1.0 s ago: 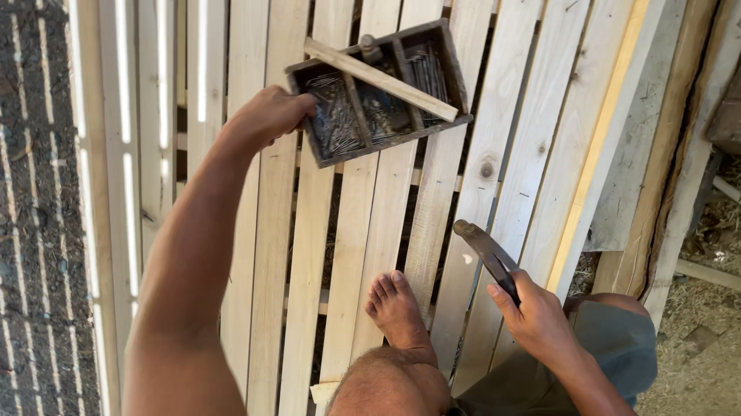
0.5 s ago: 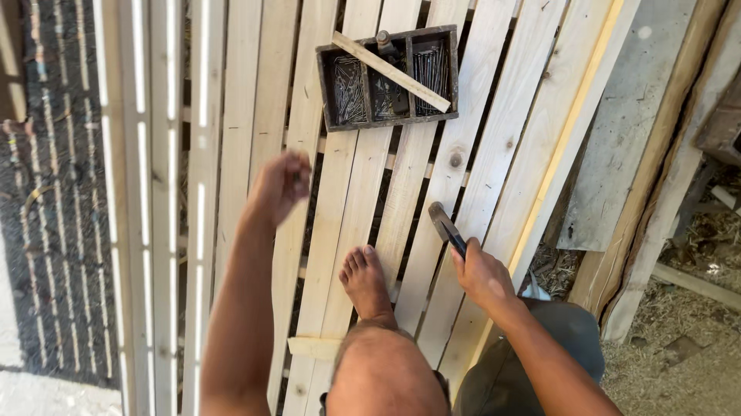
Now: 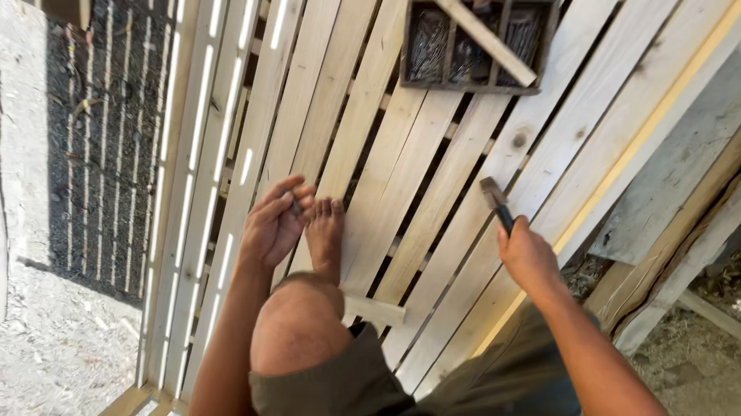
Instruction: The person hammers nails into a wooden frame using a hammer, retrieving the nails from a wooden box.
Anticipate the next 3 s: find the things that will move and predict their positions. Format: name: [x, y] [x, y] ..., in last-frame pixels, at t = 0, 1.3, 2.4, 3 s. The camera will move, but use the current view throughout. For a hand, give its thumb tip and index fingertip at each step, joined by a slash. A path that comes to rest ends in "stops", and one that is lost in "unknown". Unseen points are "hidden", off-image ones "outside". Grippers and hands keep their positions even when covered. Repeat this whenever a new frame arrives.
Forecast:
claw hammer with dark handle: [501, 210] [350, 98] [393, 136] [355, 100]
small bunch of nails: [294, 205] [311, 105] [287, 74] [287, 76]
left hand: [291, 191]/[304, 176] [307, 108]/[319, 91] [302, 48]/[300, 41] [304, 50]/[300, 46]
right hand: [501, 231]/[517, 237] [327, 117]/[336, 113] [367, 156]/[378, 157] [339, 113]/[347, 113]

